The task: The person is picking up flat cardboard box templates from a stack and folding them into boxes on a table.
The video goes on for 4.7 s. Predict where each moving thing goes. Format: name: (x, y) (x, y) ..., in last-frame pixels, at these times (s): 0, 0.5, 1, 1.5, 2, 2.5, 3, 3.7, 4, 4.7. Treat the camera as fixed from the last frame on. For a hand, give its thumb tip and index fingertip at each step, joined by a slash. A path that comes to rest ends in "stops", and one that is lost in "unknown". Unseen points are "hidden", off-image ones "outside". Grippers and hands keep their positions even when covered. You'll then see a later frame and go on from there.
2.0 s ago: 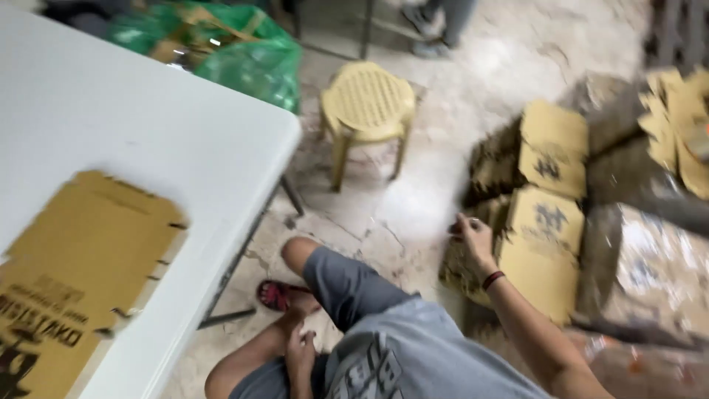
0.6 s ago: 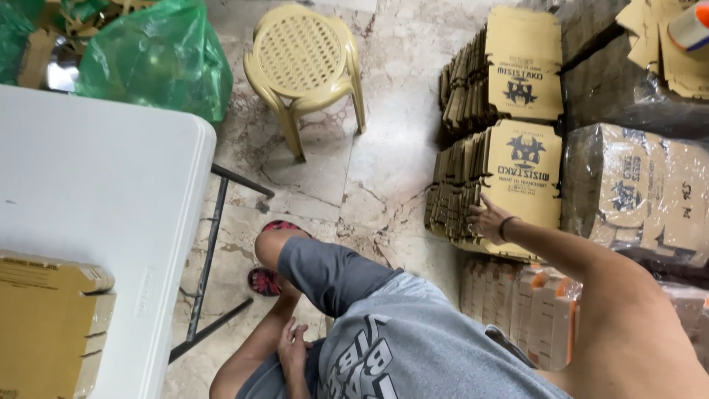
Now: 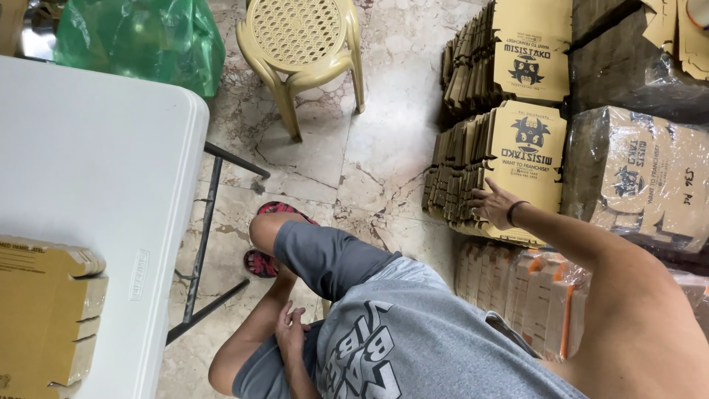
bundle of flat printed cardboard box templates: (524, 168) (524, 168) (524, 168) (524, 168) (524, 168) (532, 166) (530, 166) (532, 170) (553, 148) (334, 278)
left hand: (297, 310)/(292, 301) (296, 311)/(291, 302) (296, 311)/(291, 302) (296, 311)/(291, 302) (296, 311)/(289, 303) (297, 309)/(291, 302) (297, 309)/(290, 302) (298, 312)/(290, 303) (294, 307)/(286, 294) outside/(277, 367)
right hand: (490, 219)/(469, 214) (491, 220)/(468, 215) (490, 220)/(468, 214) (490, 222)/(474, 215) (490, 217)/(473, 206) (493, 204)/(485, 203) (493, 207)/(486, 203) (484, 167)/(471, 165) (513, 170)/(507, 173) (346, 313)/(344, 293)

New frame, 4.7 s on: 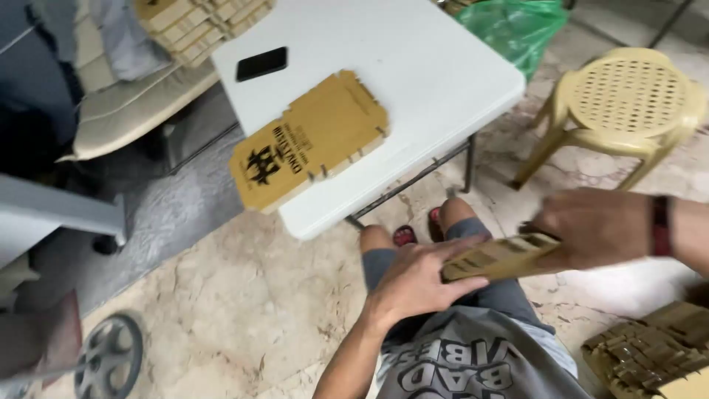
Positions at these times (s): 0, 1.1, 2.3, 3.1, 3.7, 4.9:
bundle of flat printed cardboard box templates: (504, 257) (425, 269) (426, 264) (419, 256) (415, 253) (422, 252)
left hand: (487, 280)/(479, 227) (366, 288)/(353, 276) (371, 293)/(326, 260) (360, 288)/(333, 267) (360, 285)/(329, 263) (366, 286)/(324, 263)
right hand: (533, 259)/(542, 247) (487, 234)/(486, 219) (541, 233)/(530, 202) (512, 225)/(512, 221) (514, 220)/(513, 221) (525, 247)/(539, 204)

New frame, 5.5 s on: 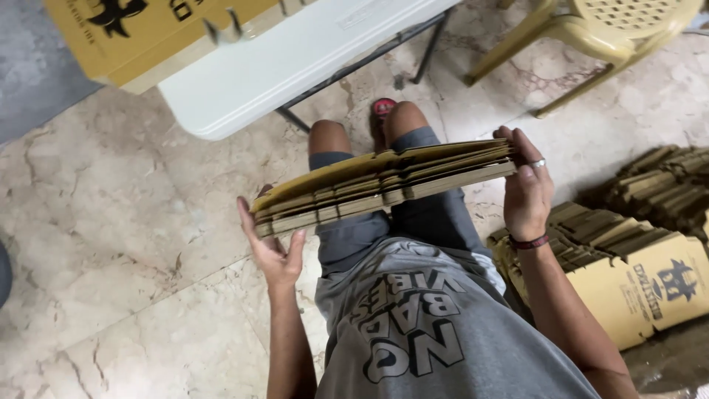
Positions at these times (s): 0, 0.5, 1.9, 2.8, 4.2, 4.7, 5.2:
bundle of flat printed cardboard box templates: (385, 185) (389, 191) (391, 191) (394, 204) (391, 188) stops
left hand: (306, 229)/(242, 203) (301, 232)/(251, 199) (299, 232)/(243, 199) (301, 238)/(287, 224) (300, 222)/(250, 206) (299, 215)/(262, 185) (302, 222)/(281, 205)
right hand: (520, 169)/(511, 132) (525, 154)/(504, 145) (435, 158)/(454, 156) (431, 113)/(424, 103) (445, 174)/(430, 167) (498, 178)/(488, 143) (515, 161)/(495, 148)

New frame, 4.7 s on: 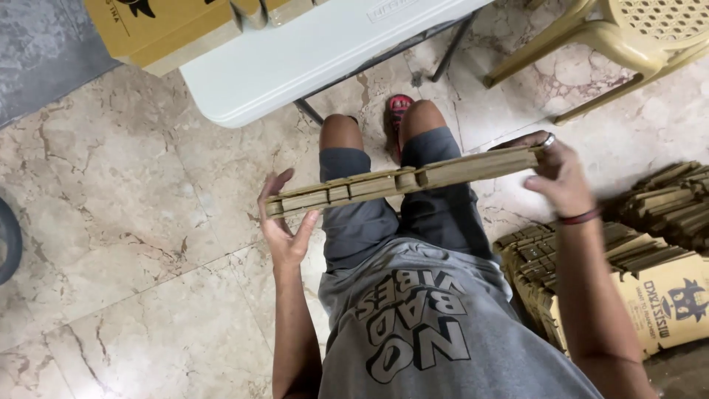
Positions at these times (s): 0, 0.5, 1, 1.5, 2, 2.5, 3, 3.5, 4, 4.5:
bundle of flat printed cardboard box templates: (405, 181) (403, 183) (405, 183) (405, 162) (380, 183) (377, 203) (378, 210) (379, 234) (377, 246) (381, 235)
left hand: (314, 208)/(278, 176) (316, 215)/(296, 196) (323, 207)/(305, 187) (322, 204)/(306, 195) (331, 209)/(315, 222) (308, 203)/(302, 197) (295, 232)/(290, 229) (313, 208)/(286, 185) (337, 181)/(334, 213) (309, 185)/(317, 215)
right hand: (520, 181)/(511, 144) (539, 164)/(518, 150) (537, 172)/(515, 137) (506, 165)/(513, 136) (439, 192)/(453, 169) (385, 147)/(401, 117) (374, 155)/(407, 153) (368, 195)/(401, 181) (341, 224)/(372, 206) (392, 211)/(393, 178)

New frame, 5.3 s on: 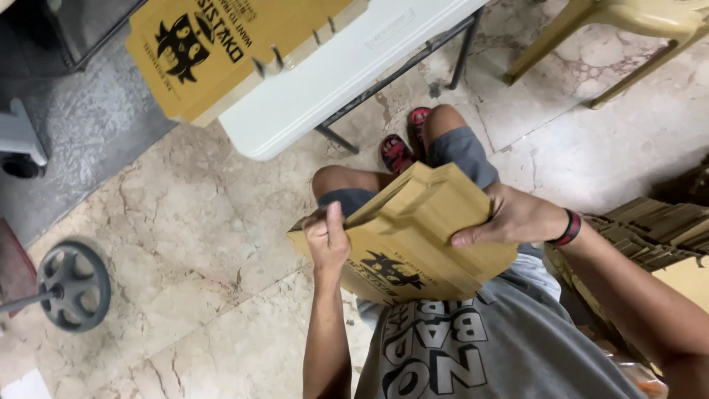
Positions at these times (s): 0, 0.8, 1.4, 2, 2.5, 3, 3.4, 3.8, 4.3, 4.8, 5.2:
bundle of flat printed cardboard box templates: (410, 236) (418, 251) (420, 241) (417, 242) (416, 241) stops
right hand: (454, 245)/(467, 242) (471, 242)/(446, 237) (464, 216)/(436, 190) (468, 248)/(442, 216) (460, 230)/(431, 203) (453, 259)/(424, 222) (455, 249)/(427, 216) (456, 254)/(424, 225) (447, 256)/(422, 220) (450, 237)/(419, 216) (445, 261)/(421, 215)

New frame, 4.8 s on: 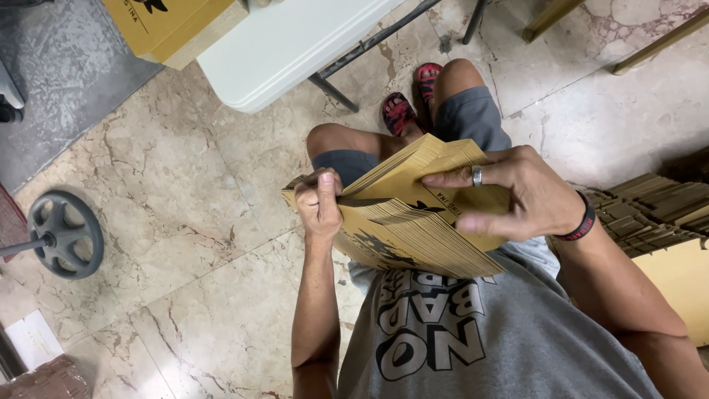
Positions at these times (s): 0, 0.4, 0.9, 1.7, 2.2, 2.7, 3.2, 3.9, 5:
bundle of flat printed cardboard box templates: (412, 211) (413, 210) (405, 207) (404, 206) (397, 208) (396, 208) (393, 209) (394, 210) (388, 210)
right hand: (459, 209)/(426, 183) (451, 236)/(428, 183) (451, 187)/(423, 166) (446, 231)/(423, 170) (440, 194)/(409, 173) (435, 239)/(413, 175) (430, 190)/(406, 172) (431, 234)/(409, 177) (423, 236)/(403, 183)

